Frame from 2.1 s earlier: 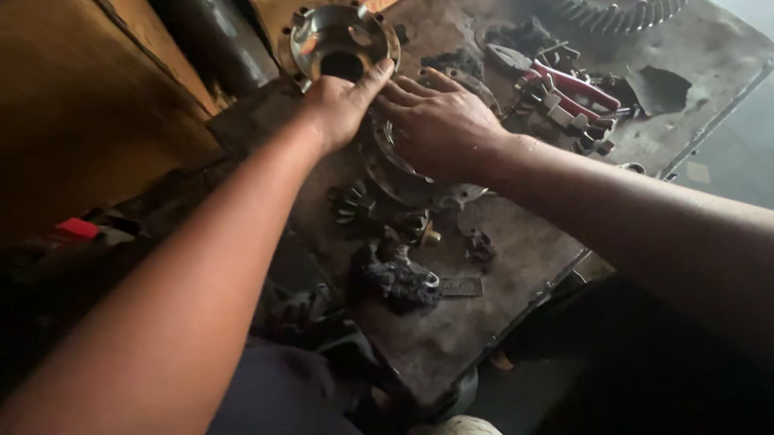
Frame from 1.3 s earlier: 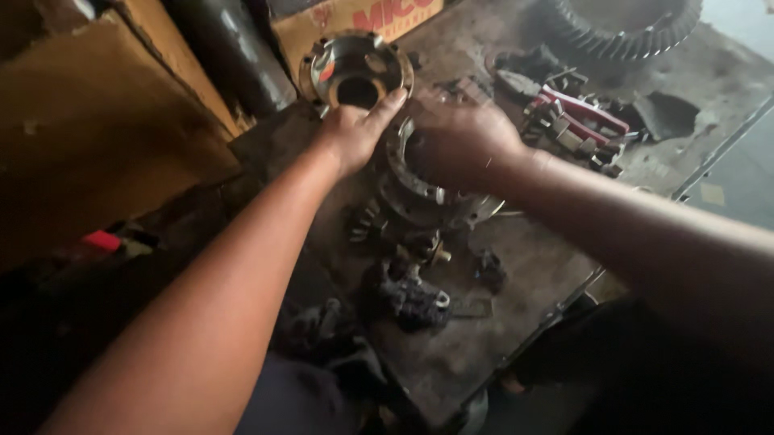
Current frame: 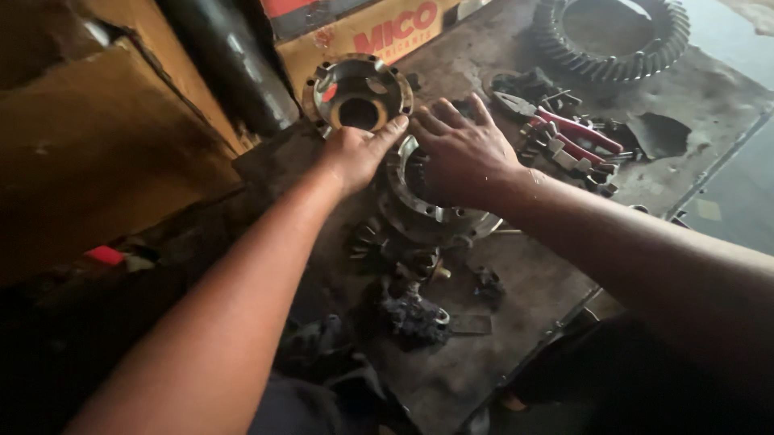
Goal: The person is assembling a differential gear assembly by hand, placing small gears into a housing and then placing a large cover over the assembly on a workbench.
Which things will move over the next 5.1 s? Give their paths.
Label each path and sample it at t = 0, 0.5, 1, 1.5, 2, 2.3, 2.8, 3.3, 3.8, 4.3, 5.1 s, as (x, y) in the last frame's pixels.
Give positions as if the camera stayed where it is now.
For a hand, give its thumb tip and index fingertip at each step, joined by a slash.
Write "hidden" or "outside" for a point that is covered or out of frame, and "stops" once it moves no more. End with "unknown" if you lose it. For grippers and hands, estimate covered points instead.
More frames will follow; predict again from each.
left hand: (399, 128)/(379, 155) (398, 125)/(387, 126) (396, 126)/(394, 119) (398, 120)/(401, 117) (399, 126)/(401, 116) (399, 123)/(402, 114) (398, 126)/(397, 120) (395, 127)/(397, 118) (394, 132)/(389, 130) (397, 131)/(384, 156) (398, 130)/(387, 138)
right hand: (425, 180)/(411, 123) (417, 180)/(400, 124) (415, 180)/(401, 131) (414, 188)/(389, 136) (413, 183)/(393, 134) (417, 189)/(396, 145) (417, 187)/(391, 139) (414, 186)/(393, 135) (420, 148)/(400, 130) (417, 285)/(401, 201) (412, 315)/(398, 220)

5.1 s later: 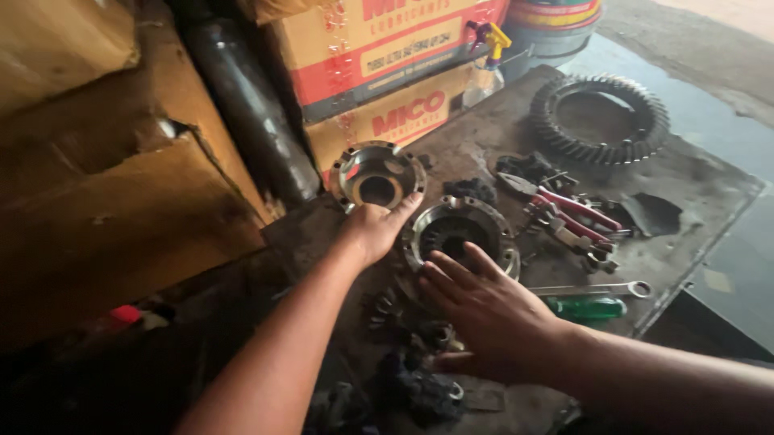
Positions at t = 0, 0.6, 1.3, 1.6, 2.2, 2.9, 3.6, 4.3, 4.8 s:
left hand: (416, 196)/(404, 201) (420, 199)/(396, 232) (428, 198)/(402, 220) (423, 198)/(404, 226) (426, 200)/(406, 222) (426, 202)/(401, 242) (427, 206)/(403, 233) (428, 211)/(398, 235) (427, 210)/(405, 233)
right hand: (434, 373)/(417, 278) (414, 349)/(399, 268) (419, 357)/(406, 267) (436, 385)/(418, 283) (392, 360)/(399, 255) (397, 363)/(403, 260) (390, 351)/(399, 245) (401, 349)/(414, 247) (397, 352)/(398, 261)

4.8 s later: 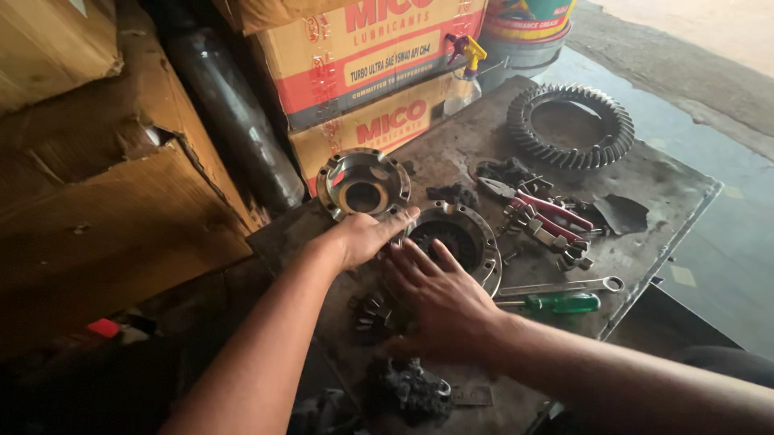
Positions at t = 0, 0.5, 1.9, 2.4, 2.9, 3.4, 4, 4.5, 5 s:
left hand: (412, 212)/(390, 236) (410, 210)/(380, 237) (405, 211)/(385, 236) (402, 209)/(382, 235) (407, 216)/(384, 239) (411, 225)/(381, 239) (419, 228)/(400, 216) (404, 252)/(396, 215) (395, 222)/(379, 226)
right hand: (385, 352)/(385, 263) (394, 362)/(386, 270) (405, 373)/(404, 266) (381, 341)/(390, 244) (446, 335)/(418, 294) (513, 209)/(503, 199) (504, 248)/(489, 229) (465, 229)/(454, 207) (423, 249)/(406, 209)

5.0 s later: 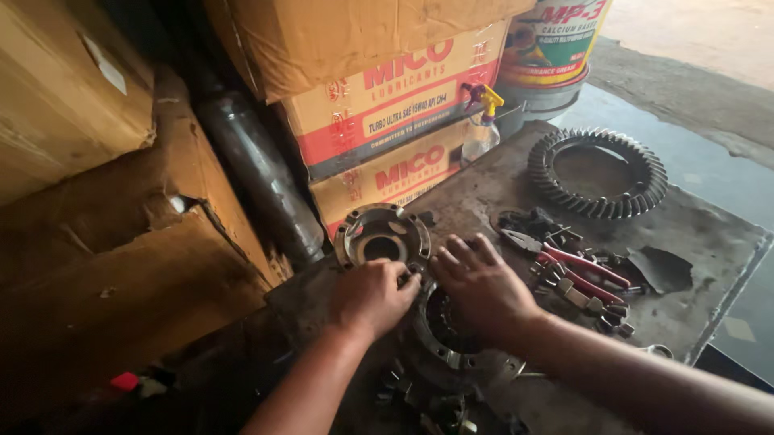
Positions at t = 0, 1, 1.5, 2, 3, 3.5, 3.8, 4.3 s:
large round steel differential housing with gear inside: (469, 324) (466, 326) (469, 327) (470, 338) (478, 341) stops
left hand: (417, 277)/(401, 280) (418, 280)/(403, 282) (430, 302)/(413, 286) (436, 297)/(433, 280) (445, 297)/(433, 287) (441, 299)/(425, 292) (439, 302)/(424, 295) (440, 306)/(425, 295)
right hand: (448, 305)/(429, 263) (454, 299)/(437, 267) (436, 272)/(446, 261) (462, 281)/(484, 280) (485, 276)/(480, 271) (464, 274)/(477, 270) (488, 279)/(493, 276) (467, 281)/(477, 269)

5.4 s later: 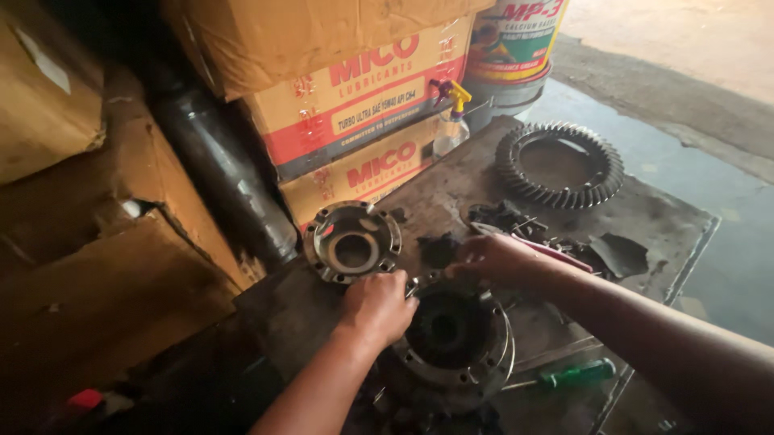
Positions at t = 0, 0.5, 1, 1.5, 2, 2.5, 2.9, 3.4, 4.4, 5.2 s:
large round steel differential housing with gear inside: (451, 336) (450, 340) (453, 338) (448, 339) (445, 336) (447, 337) (451, 337) (454, 338) (454, 336) (456, 315)
left hand: (414, 299)/(399, 290) (412, 299)/(399, 290) (413, 297)/(401, 289) (413, 302)/(398, 290) (411, 299)/(397, 290) (415, 301)/(398, 289) (417, 300)/(402, 288) (419, 302)/(400, 290) (417, 301)/(398, 289) (414, 284)/(400, 273)
right hand: (446, 276)/(453, 271) (430, 274)/(445, 266) (464, 281)/(471, 223) (437, 273)/(452, 212) (464, 272)/(453, 219) (489, 285)/(474, 273) (488, 299)/(477, 282) (463, 317)/(453, 264) (450, 315)/(433, 268) (453, 293)/(433, 257)

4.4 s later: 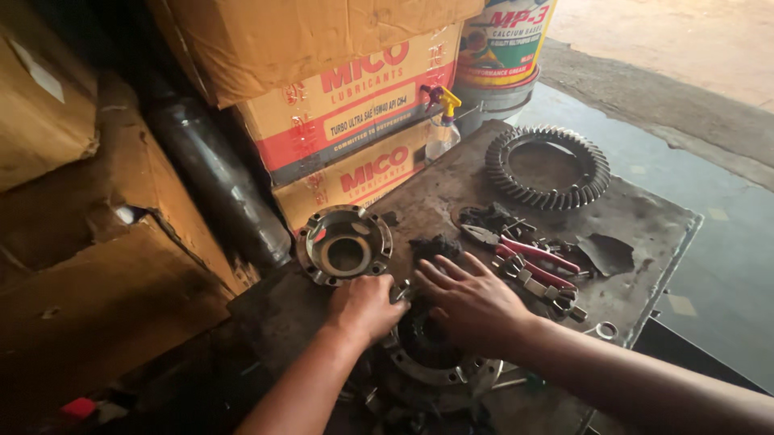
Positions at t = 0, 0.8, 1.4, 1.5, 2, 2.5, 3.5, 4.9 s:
large round steel differential housing with gear inside: (441, 337) (444, 317) (443, 320) (439, 320) (434, 316) (434, 323) (427, 330) (434, 306)
left hand: (405, 304)/(387, 293) (403, 288)/(389, 277) (408, 287)/(390, 279) (406, 288)/(388, 279) (386, 300)/(374, 276) (389, 284)/(377, 278) (382, 257)/(383, 263) (405, 257)/(392, 279)
right hand: (436, 317)/(420, 271) (440, 295)/(420, 260) (434, 289)/(414, 270) (429, 278)/(408, 265) (425, 279)/(402, 262) (432, 300)/(414, 254) (408, 321)/(394, 272) (420, 311)/(403, 260)

